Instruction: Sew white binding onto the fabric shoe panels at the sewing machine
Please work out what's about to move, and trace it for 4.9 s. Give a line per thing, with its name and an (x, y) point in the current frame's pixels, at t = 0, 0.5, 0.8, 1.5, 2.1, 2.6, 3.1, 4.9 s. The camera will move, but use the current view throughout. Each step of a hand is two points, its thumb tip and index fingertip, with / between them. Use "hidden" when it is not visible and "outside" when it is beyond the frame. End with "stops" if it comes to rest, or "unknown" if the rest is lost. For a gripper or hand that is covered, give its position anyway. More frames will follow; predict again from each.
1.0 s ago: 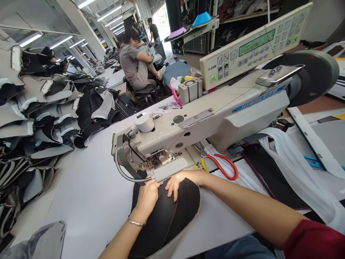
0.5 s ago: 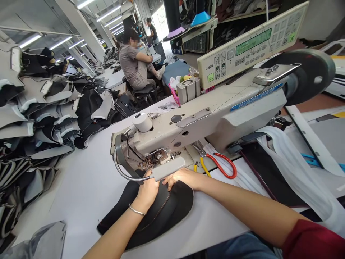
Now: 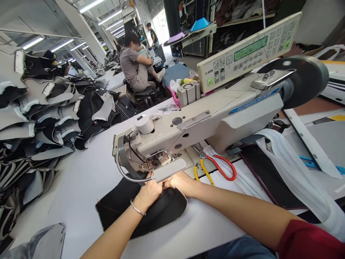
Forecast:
black curved fabric panel: (148, 209) (138, 206) (124, 185) (127, 179) (118, 181) (111, 208) (117, 201) hidden
left hand: (158, 180)/(161, 179) (153, 178)/(158, 177) (155, 178)/(161, 177) (152, 177)/(156, 177) (146, 168)/(151, 165) (139, 189)/(144, 186) (144, 189)/(150, 181) outside
right hand: (166, 190)/(166, 192) (172, 198)/(165, 203) (151, 205)/(146, 197) (141, 199)/(136, 189) (147, 204)/(141, 189) (163, 208)/(152, 209) (162, 204)/(154, 206) unknown

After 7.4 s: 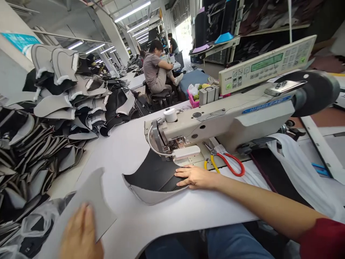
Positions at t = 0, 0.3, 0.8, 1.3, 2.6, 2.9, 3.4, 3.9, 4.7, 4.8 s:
black curved fabric panel: (155, 178) (150, 169) (152, 171) (151, 169) (150, 170) (146, 161) (141, 148) (143, 135) (142, 132) hidden
grey rounded fabric piece: (86, 209) (147, 181) (159, 175) (159, 171) (159, 172) (155, 167) (149, 165) (150, 170) (148, 164) (148, 163)
left hand: (95, 231)/(90, 207) (163, 172)/(164, 168) (173, 172)/(173, 172) (174, 168)/(178, 167) (173, 171)/(178, 167) (170, 170)/(174, 167) (174, 166)/(174, 166) (171, 169)/(176, 167) (167, 166)/(171, 169) (166, 164)/(170, 167)
right hand: (188, 186)/(177, 187) (189, 182)/(179, 181) (186, 178)/(183, 181) (185, 175)/(180, 177) (184, 176)/(184, 178) (178, 179)/(175, 176) (169, 183)/(166, 178) (169, 194)/(167, 190) (167, 184)/(164, 175) (166, 181)/(163, 173)

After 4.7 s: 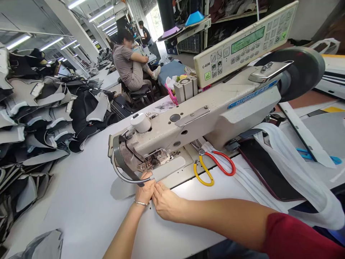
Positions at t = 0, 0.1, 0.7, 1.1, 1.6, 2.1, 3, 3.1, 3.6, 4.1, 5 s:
black curved fabric panel: (112, 147) hidden hidden hidden (110, 182) (105, 199) (110, 185) (110, 185) (110, 195) (111, 192) (110, 192)
grey rounded fabric piece: (125, 189) (125, 187) (122, 182) (123, 182) (122, 214) (115, 250) (107, 235) (106, 232) (126, 244) (126, 239) (127, 228)
white binding strip: (252, 186) (252, 186) (252, 186) (252, 186) (284, 218) (196, 242) (176, 219) (177, 218) (173, 223) (174, 222) (172, 224)
left hand: (153, 180)/(158, 182) (152, 177)/(156, 180) (151, 175)/(154, 173) (151, 168)/(153, 169) (141, 202)/(147, 190) (195, 230)/(205, 231) (146, 219)/(146, 189) (144, 211)/(146, 185) (148, 198)/(152, 183) (150, 197)/(154, 184) (151, 198)/(153, 181)
right hand: (155, 203)/(151, 191) (153, 199)/(150, 189) (150, 197)/(147, 185) (157, 195)/(157, 194) (256, 177)/(251, 177) outside (159, 184)/(157, 185) (160, 185)/(158, 185) (160, 193)/(156, 187) (163, 184)/(161, 183) (160, 192)/(157, 192)

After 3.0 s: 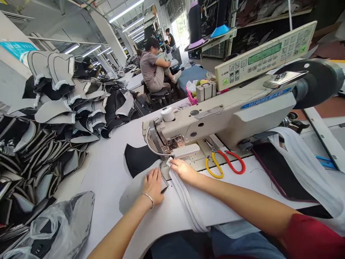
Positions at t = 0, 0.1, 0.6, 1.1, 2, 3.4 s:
grey rounded fabric piece: (135, 192) (133, 190) (148, 199) (148, 198) (148, 192) (154, 183)
white binding strip: (186, 198) (186, 198) (183, 200) (184, 200) (182, 201) (199, 200)
left hand: (161, 192)/(162, 171) (160, 187)/(162, 169) (164, 177)/(168, 167) (165, 177)/(169, 169) (166, 179)/(168, 167) (170, 171)/(175, 166)
right hand: (174, 168)/(172, 169) (174, 170)/(173, 170) (174, 175)/(171, 171) (177, 170)/(175, 170) (173, 176)/(171, 176) (180, 172)/(180, 167)

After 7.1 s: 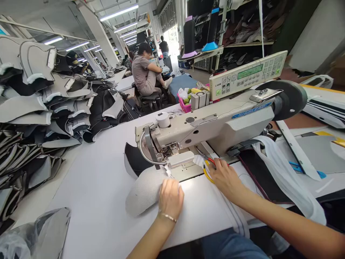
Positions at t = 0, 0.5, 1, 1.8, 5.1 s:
black curved fabric panel: (135, 158) (136, 160) (135, 159) (134, 150) hidden
grey rounded fabric piece: (146, 191) (142, 189) (141, 188) (138, 178) hidden
white binding strip: (229, 205) (202, 161) stops
left hand: (180, 186)/(182, 183) (163, 183)/(168, 177) (162, 181)/(168, 178) (163, 177)/(167, 178) unknown
right hand: (214, 172)/(207, 167) (172, 174)/(169, 174) (172, 179)/(171, 179) (170, 174)/(166, 176) unknown

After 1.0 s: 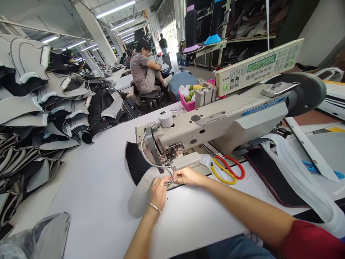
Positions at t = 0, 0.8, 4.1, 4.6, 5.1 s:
black curved fabric panel: (136, 162) (135, 152) hidden hidden hidden
grey rounded fabric piece: (143, 193) (140, 182) hidden hidden hidden

